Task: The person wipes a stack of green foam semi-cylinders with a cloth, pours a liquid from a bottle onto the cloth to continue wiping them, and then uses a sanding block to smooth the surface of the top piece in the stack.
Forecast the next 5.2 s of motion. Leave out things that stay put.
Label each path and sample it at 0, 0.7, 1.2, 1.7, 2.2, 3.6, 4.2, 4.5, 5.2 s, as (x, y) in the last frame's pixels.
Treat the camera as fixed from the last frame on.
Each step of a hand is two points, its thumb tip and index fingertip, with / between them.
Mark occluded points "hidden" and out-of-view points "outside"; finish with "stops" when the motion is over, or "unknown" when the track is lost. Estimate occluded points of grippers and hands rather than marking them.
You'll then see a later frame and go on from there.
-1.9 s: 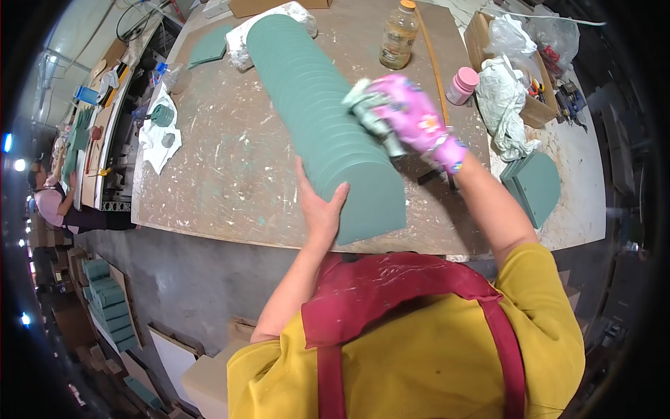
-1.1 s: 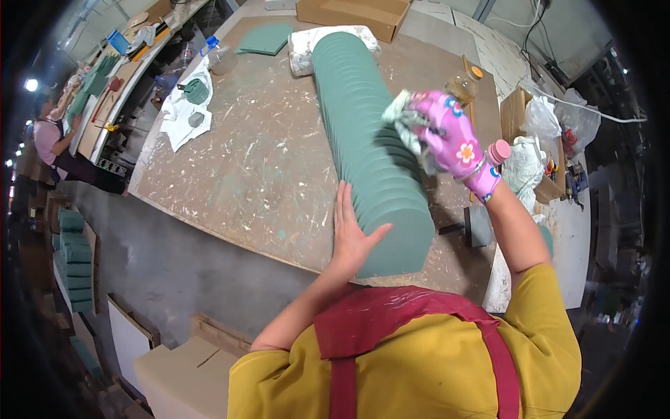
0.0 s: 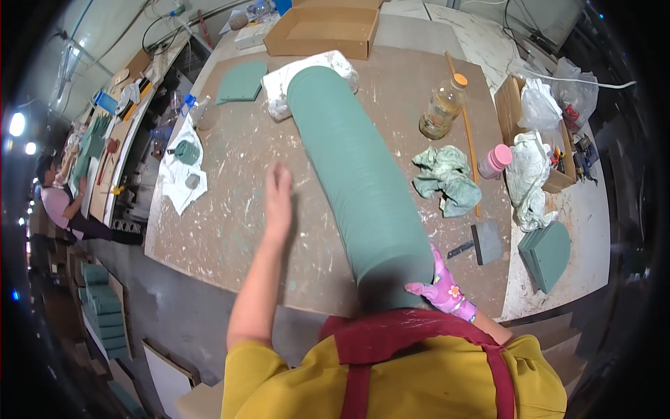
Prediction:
stack of green arch-shaped panels: (361, 189) (372, 203) (373, 211) (366, 215) (375, 229) (372, 215) (372, 207) (376, 228) (376, 228)
green-stained rag: (447, 179) (447, 179) (447, 179) (447, 179) (433, 171) (361, 112) (365, 108) (407, 103) (458, 136)
white wrapped block: (304, 75) (304, 75) (304, 75) (304, 75) (304, 75) (312, 83) (321, 108) (342, 122) (387, 127)
left hand: (283, 171)/(280, 165) (297, 133)/(321, 133) (305, 138)/(330, 139) (306, 135)/(316, 137) (337, 132)/(335, 135) (293, 67)/(282, 50) (325, 83)/(310, 82) (341, 114)/(325, 110) (397, 77)/(395, 83)
right hand: (408, 291)/(427, 244) (411, 294)/(416, 256) (416, 308)/(427, 255) (420, 305)/(434, 251) (428, 182)/(438, 162) (374, 104)/(364, 104) (376, 99)/(369, 99) (426, 95)/(414, 89) (514, 157)/(500, 143)

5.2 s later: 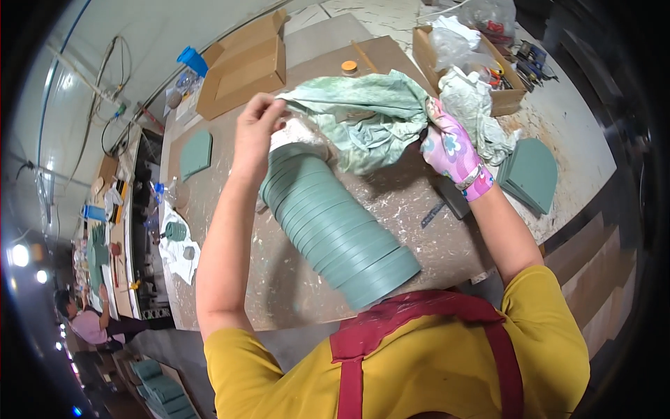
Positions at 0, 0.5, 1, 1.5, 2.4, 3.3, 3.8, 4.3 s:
green-stained rag: (361, 117) (393, 158) (415, 133) (417, 191) stops
white rag: (473, 110) (473, 110) (473, 110) (462, 103) (416, 164) (440, 165) (440, 167) (436, 174)
bottle with orange cap: (350, 70) (350, 70) (350, 70) (350, 70) (350, 70) (418, 127) (365, 138) (358, 132)
left hand: (281, 101)/(283, 106) (355, 63)/(352, 68) (332, 70)/(324, 64) (258, 133)/(257, 131) (424, 114)/(411, 122) (400, 144)/(417, 102) (376, 145)/(404, 121) (376, 145)/(404, 128)
right hand: (432, 104)/(413, 98) (446, 141)/(447, 116) (437, 134)/(430, 130) (470, 131)/(479, 121) (427, 183)/(420, 136) (471, 135)/(449, 123) (466, 151)/(444, 136) (462, 157)/(442, 145)

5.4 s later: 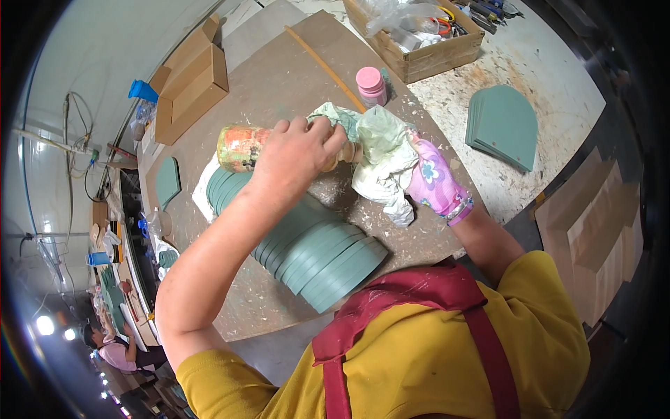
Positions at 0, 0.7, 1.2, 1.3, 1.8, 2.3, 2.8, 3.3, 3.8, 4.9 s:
stack of green arch-shaped panels: (301, 239) (301, 239) (301, 239) (268, 231) (268, 229) (276, 241) (276, 230) (272, 226) (280, 228) (266, 227)
white rag: (384, 159) (391, 158) (344, 115) (269, 123) (230, 159) (217, 209) (225, 194) (230, 191) (241, 195) (248, 180)
bottle with orange cap: (285, 148) (315, 60) stops
left hand: (307, 151)/(335, 128) (325, 58)/(291, 42) (190, 183)/(204, 176) (211, 183)/(224, 178) (215, 187)/(227, 182) (220, 197)/(228, 193) (223, 200)/(226, 189) (214, 206)/(215, 195) stops
right hand: (408, 132)/(380, 127) (429, 138)/(405, 135) (372, 83)/(346, 83) (277, 104)/(267, 99) (237, 160)/(235, 150) (224, 209)/(217, 202) (241, 202)/(228, 195) (244, 211)/(235, 197) (259, 214)/(245, 197) (257, 202)/(241, 183)

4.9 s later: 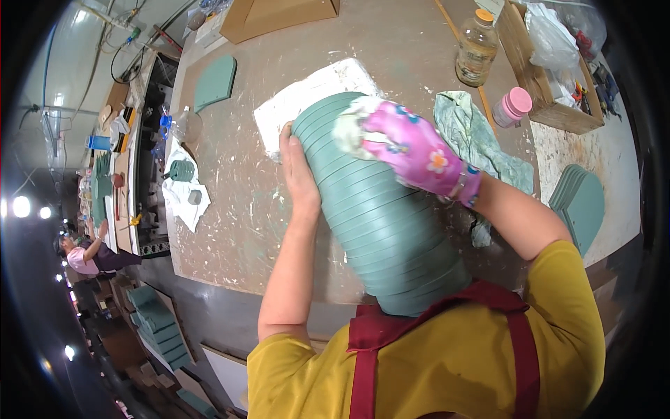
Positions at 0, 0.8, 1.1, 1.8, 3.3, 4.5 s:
stack of green arch-shaped panels: (377, 204) (375, 225) (371, 227) (374, 222) (381, 227) (391, 215)
white rag: (358, 128) (348, 167) (343, 170) (360, 162) (326, 169) (509, 176)
left hand: (297, 142)/(294, 125) (321, 136)/(290, 116) (318, 134)/(293, 115) (343, 149)/(310, 114) (414, 301)/(385, 267) (474, 117)/(459, 128)
right hand: (361, 161)/(344, 126) (367, 199)/(352, 172) (376, 207)/(360, 181) (370, 194)/(357, 168) (358, 192)/(338, 158) (548, 197)/(548, 184)

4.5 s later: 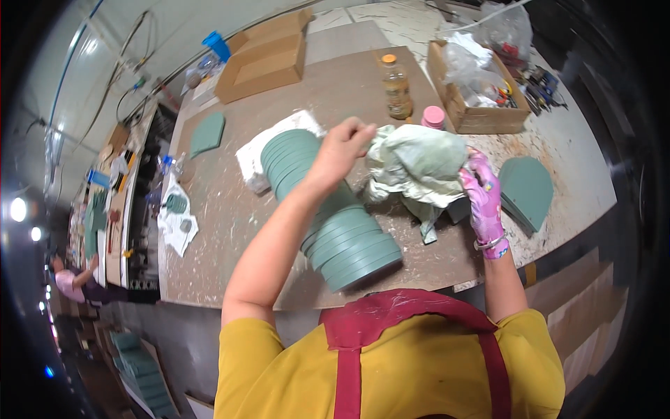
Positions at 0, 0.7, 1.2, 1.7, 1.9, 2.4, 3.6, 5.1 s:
stack of green arch-shaped panels: (333, 215) (333, 215) (333, 215) (333, 215) (333, 215) (333, 215) (328, 234) (329, 209)
white rag: (417, 166) (411, 164) (427, 171) (427, 178) (431, 177) (418, 184) (302, 175) (377, 199)
bottle with orange cap: (397, 88) (397, 88) (398, 78) (374, 138) (372, 125) (370, 131) (387, 101) (387, 101)
left hand: (374, 129)/(369, 140) (389, 91)/(378, 90) (407, 85)/(391, 71) (377, 152)/(404, 131) (376, 135)/(404, 118) (378, 138)/(405, 124) (365, 285)/(322, 240) (369, 280)/(326, 242)
right hand: (462, 175)/(459, 166) (438, 164)/(419, 156) (458, 168)/(439, 156) (450, 165)/(430, 153) (458, 165)/(438, 153) (449, 166)/(425, 155) (315, 212)/(296, 189) (377, 207)/(371, 186)

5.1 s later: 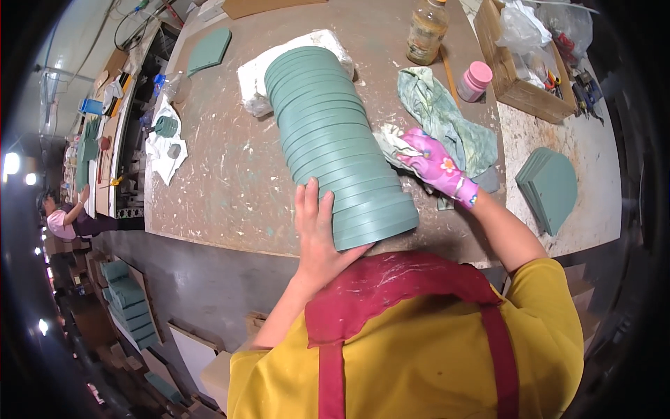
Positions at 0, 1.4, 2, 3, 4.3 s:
white rag: (396, 147) (408, 170) (393, 178) (327, 168) (412, 193)
left hand: (369, 240)/(327, 192) (367, 238)/(304, 195) (362, 240)/(300, 194) (355, 235)/(297, 189) (350, 243)/(288, 192)
right hand: (393, 156)/(391, 130) (410, 174)/(408, 161) (396, 206)/(389, 182) (354, 198)/(333, 172) (415, 207)/(407, 188)

